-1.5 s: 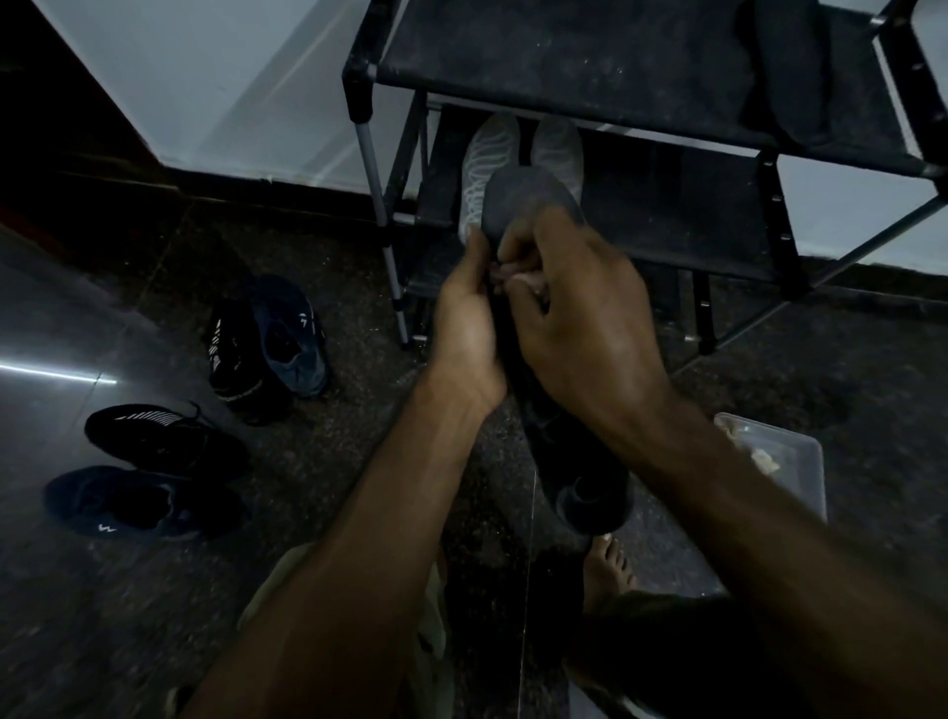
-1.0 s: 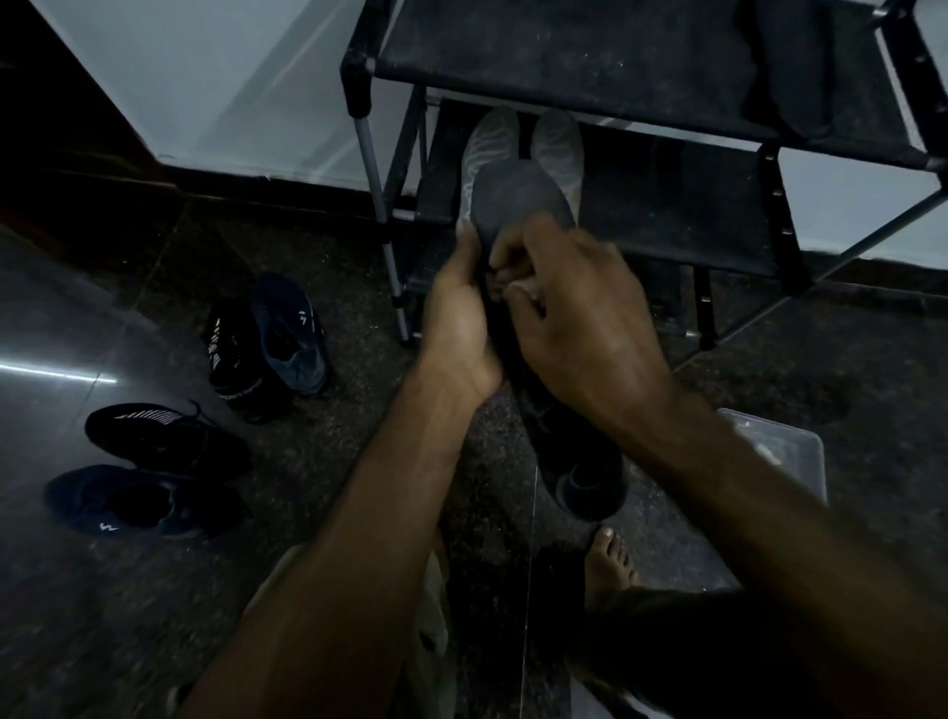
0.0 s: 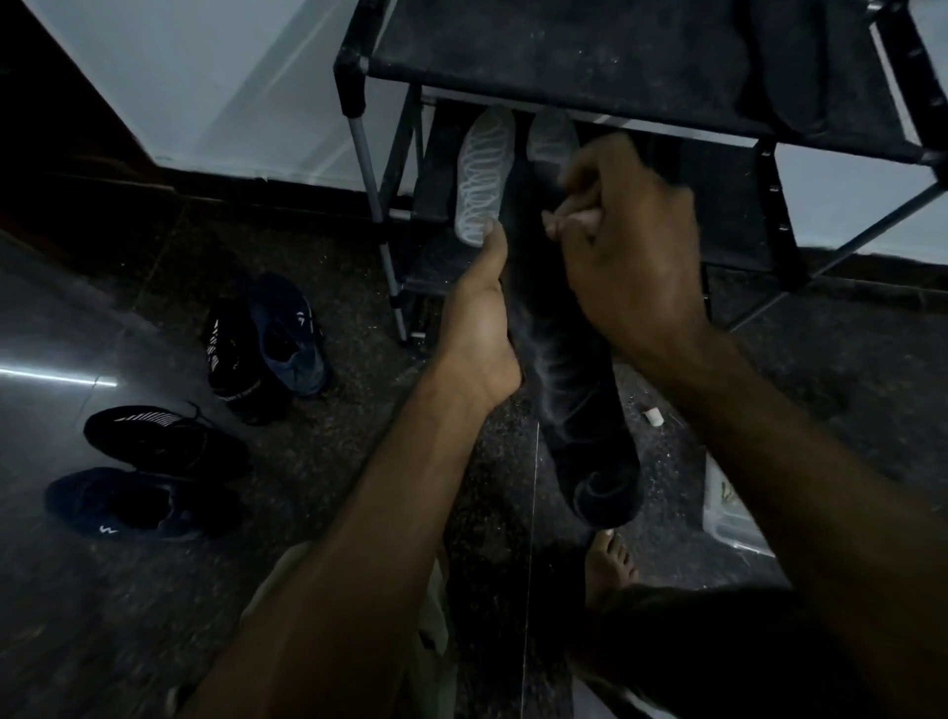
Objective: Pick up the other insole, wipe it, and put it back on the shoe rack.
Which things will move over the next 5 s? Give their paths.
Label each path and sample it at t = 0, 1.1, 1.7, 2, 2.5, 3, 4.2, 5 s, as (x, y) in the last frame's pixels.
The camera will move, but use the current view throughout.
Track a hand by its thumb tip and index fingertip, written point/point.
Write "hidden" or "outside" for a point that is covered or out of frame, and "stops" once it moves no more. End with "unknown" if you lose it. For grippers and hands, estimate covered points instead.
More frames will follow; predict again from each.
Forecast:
black insole: (567, 344) (559, 367) (567, 359) (558, 365) (567, 360) (570, 351) (564, 341) (570, 330)
small crumpled wipe: (560, 222) (519, 230) (572, 225) (526, 226) (555, 208) (582, 202) (534, 251) (555, 257)
left hand: (502, 229)/(570, 240) (509, 230)/(561, 243) (519, 232)/(567, 245) (517, 232)/(572, 240) (532, 235)/(574, 245) (516, 229)/(565, 233) (502, 223)/(565, 242) (519, 225)/(581, 239)
right hand: (570, 215)/(566, 187) (528, 226)/(513, 201) (586, 218)/(575, 185) (538, 219)/(524, 186) (573, 201)/(562, 171) (597, 193)/(592, 167) (547, 242)/(543, 220) (572, 248)/(573, 201)

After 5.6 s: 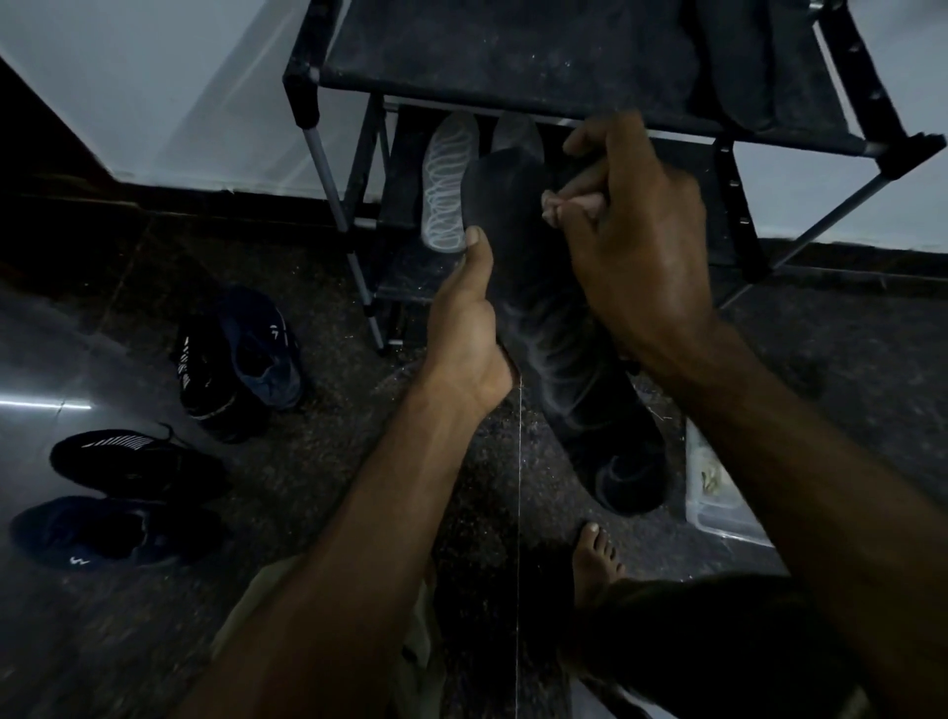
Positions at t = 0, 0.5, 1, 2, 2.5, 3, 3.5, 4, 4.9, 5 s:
black insole: (554, 326) (550, 334) (544, 330) (548, 336) (537, 313) (527, 288) (523, 286) (525, 290) (529, 300) (531, 299)
small crumpled wipe: (555, 208) (559, 227) (541, 255) (515, 292) (558, 256) (556, 245) (537, 256) (523, 265) (504, 281) (501, 299)
left hand: (480, 234)/(531, 237) (483, 235)/(535, 243) (478, 238)/(540, 243) (480, 238)/(547, 253) (466, 225)/(539, 242) (470, 223)/(549, 235) (458, 226)/(546, 232) (467, 230)/(564, 240) (468, 228)/(561, 247) (469, 229)/(555, 253)
right hand: (568, 194)/(579, 151) (574, 213)/(580, 177) (552, 240)/(555, 203) (526, 281)/(517, 249) (558, 244)/(604, 207) (563, 236)/(578, 207) (550, 242)/(551, 213) (535, 249)/(539, 218) (508, 263)/(503, 236) (510, 283)/(501, 261)

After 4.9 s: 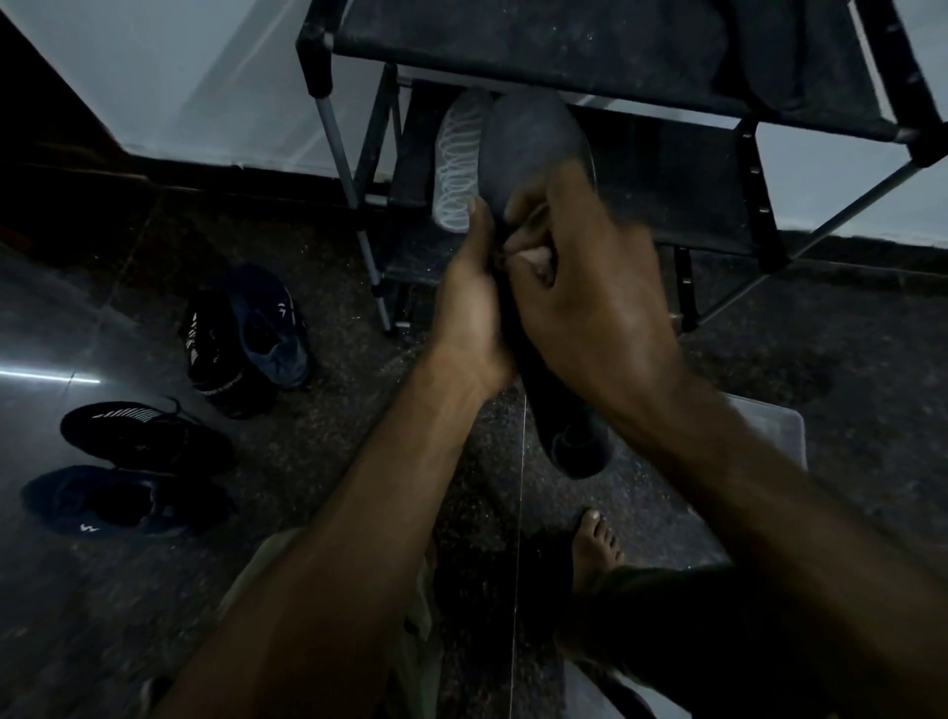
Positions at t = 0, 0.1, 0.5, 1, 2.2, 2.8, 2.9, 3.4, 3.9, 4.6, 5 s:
black insole: (542, 279) (544, 278) (551, 279) (555, 277) (559, 282) (565, 286) (565, 283) (544, 276) (550, 248) (562, 238) (566, 250)
small crumpled wipe: (518, 258) (514, 277) (529, 282) (546, 284) (542, 262) (540, 291) (577, 260) (604, 273) (599, 243) (602, 250) (577, 277)
left hand: (482, 204)/(578, 224) (483, 204)/(571, 231) (488, 212)/(579, 240) (492, 214)/(575, 234) (502, 217)/(583, 237) (504, 221)/(588, 256) (509, 217)/(596, 234) (477, 201)/(555, 212) (521, 195)/(600, 217) (501, 200)/(628, 219) (488, 202)/(623, 220)
right hand: (522, 240)/(519, 211) (524, 261)/(516, 237) (539, 263)/(531, 242) (561, 272)/(555, 237) (548, 249)/(536, 219) (552, 278)/(544, 258) (585, 251)/(591, 222) (608, 267)/(644, 240) (601, 238)/(645, 213) (609, 242)/(629, 201) (580, 267)/(603, 227)

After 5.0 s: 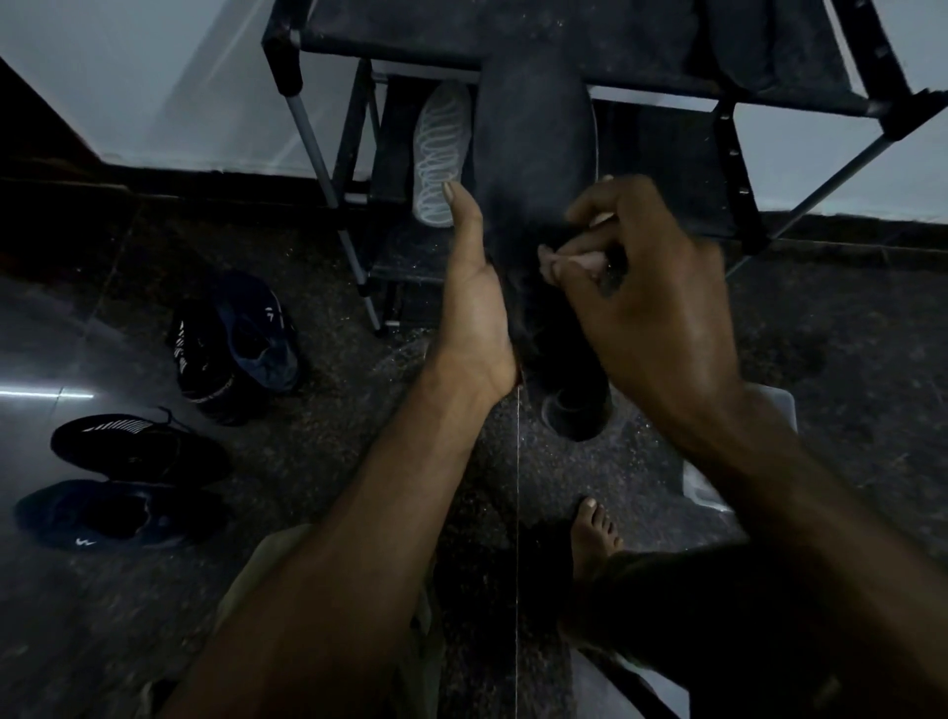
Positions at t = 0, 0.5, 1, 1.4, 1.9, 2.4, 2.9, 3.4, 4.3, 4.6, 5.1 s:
black insole: (541, 237) (555, 241) (561, 246) (566, 251) (567, 251) (577, 247) (569, 252) (547, 239) (579, 190) (559, 190) (557, 196)
small crumpled wipe: (552, 264) (560, 266) (562, 251) (562, 257) (585, 208) (580, 186) (555, 200) (617, 211) (585, 239) (553, 264) (540, 278)
left hand: (460, 193)/(596, 205) (481, 195)/(592, 212) (494, 202)/(595, 214) (503, 212)/(600, 226) (505, 206)/(583, 213) (512, 203)/(580, 206) (505, 208)/(583, 215) (485, 199)/(542, 216) (544, 212)/(589, 228) (520, 206)/(589, 229) (512, 207)/(591, 222)
right hand: (555, 254)/(575, 212) (561, 264)/(578, 213) (570, 247)/(580, 197) (570, 254)/(577, 207) (591, 199)/(609, 157) (591, 177)/(608, 135) (567, 186)/(573, 145) (618, 211)/(661, 187) (589, 229)/(612, 206) (569, 255)/(578, 235) (555, 271)/(568, 259)

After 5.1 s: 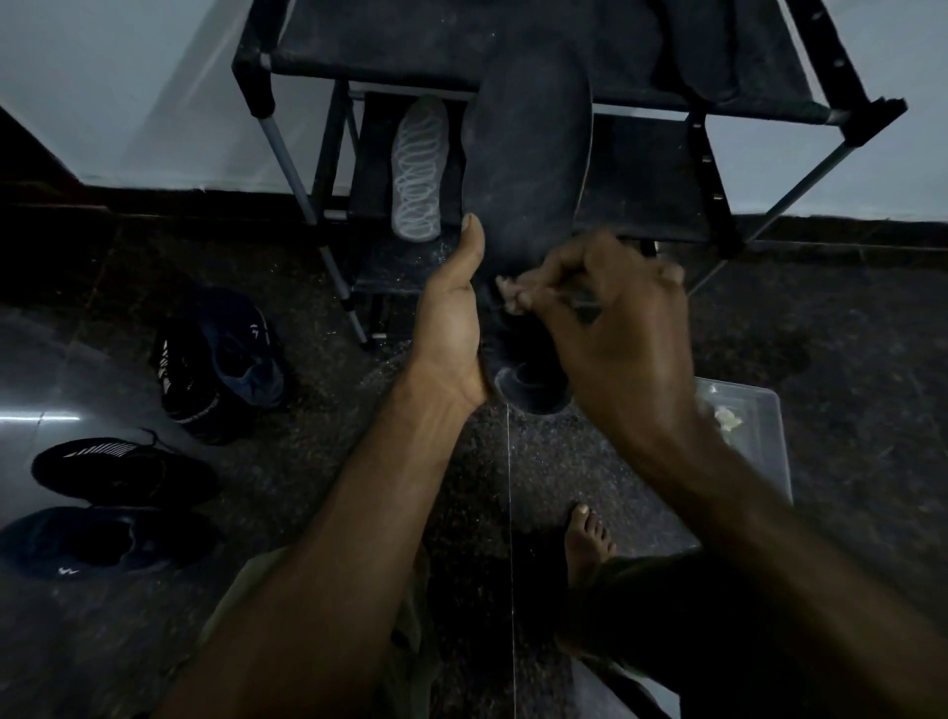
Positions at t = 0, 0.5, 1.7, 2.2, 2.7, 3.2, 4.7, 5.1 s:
black insole: (526, 212) (529, 228) (516, 219) (502, 197) (518, 194) (520, 197) (496, 193) (487, 171)
small crumpled wipe: (511, 293) (510, 314) (481, 285) (474, 293) (533, 223) (493, 226) (529, 299) (532, 253)
left hand: (483, 223)/(560, 237) (487, 224)/(562, 246) (467, 216)/(553, 242) (456, 215)/(531, 235) (474, 226)/(548, 220) (477, 232)/(544, 231) (442, 206)/(526, 214) (477, 208)/(567, 208)
right hand: (525, 286)/(537, 274) (534, 314)/(538, 312) (518, 282)/(514, 286) (517, 282)/(510, 291) (568, 216)/(561, 215) (515, 217)/(520, 231) (539, 294)/(563, 252) (542, 248)/(568, 215)

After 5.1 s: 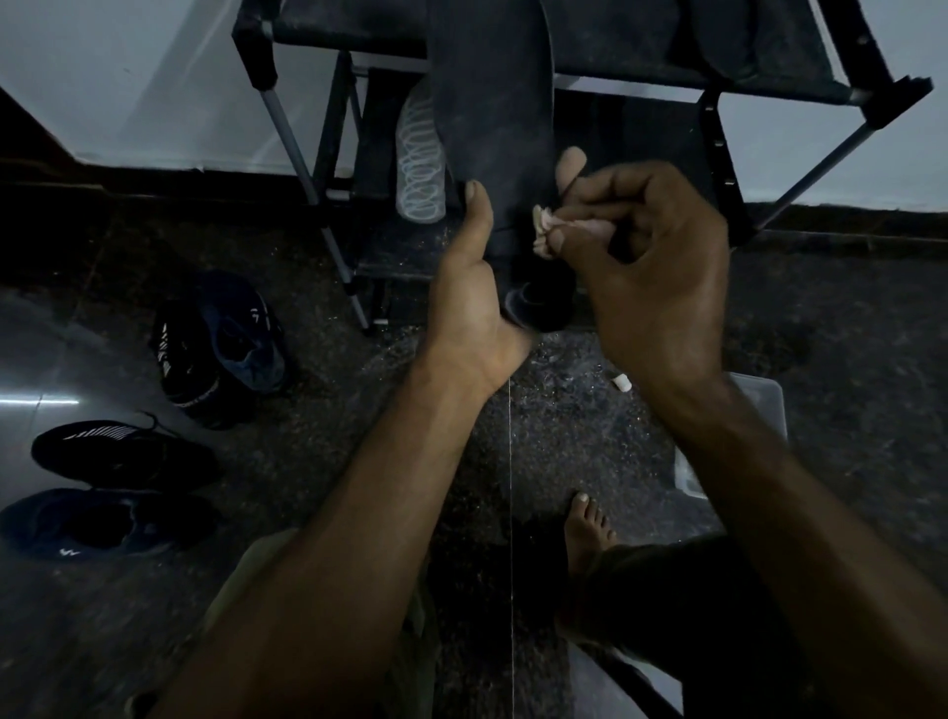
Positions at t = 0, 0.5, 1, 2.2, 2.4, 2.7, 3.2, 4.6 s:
black insole: (499, 145) (479, 138) (475, 138) (477, 166) (484, 170) (495, 174) (496, 176) (504, 172)
small crumpled wipe: (545, 231) (532, 261) (532, 260) (519, 298) (506, 280) (539, 279) (553, 266) (499, 253)
left hand: (489, 184)/(581, 186) (458, 174)/(548, 157) (457, 177)/(545, 151) (446, 184)/(531, 164) (457, 186)/(541, 168) (461, 186)/(549, 168) (465, 183)/(559, 168) (477, 191)/(568, 178)
right hand: (556, 226)/(583, 192) (547, 262)/(557, 234) (542, 257)/(558, 231) (542, 297)/(545, 291) (529, 276)/(528, 270) (560, 283)/(561, 274) (568, 264)/(573, 255) (511, 249)/(517, 236)

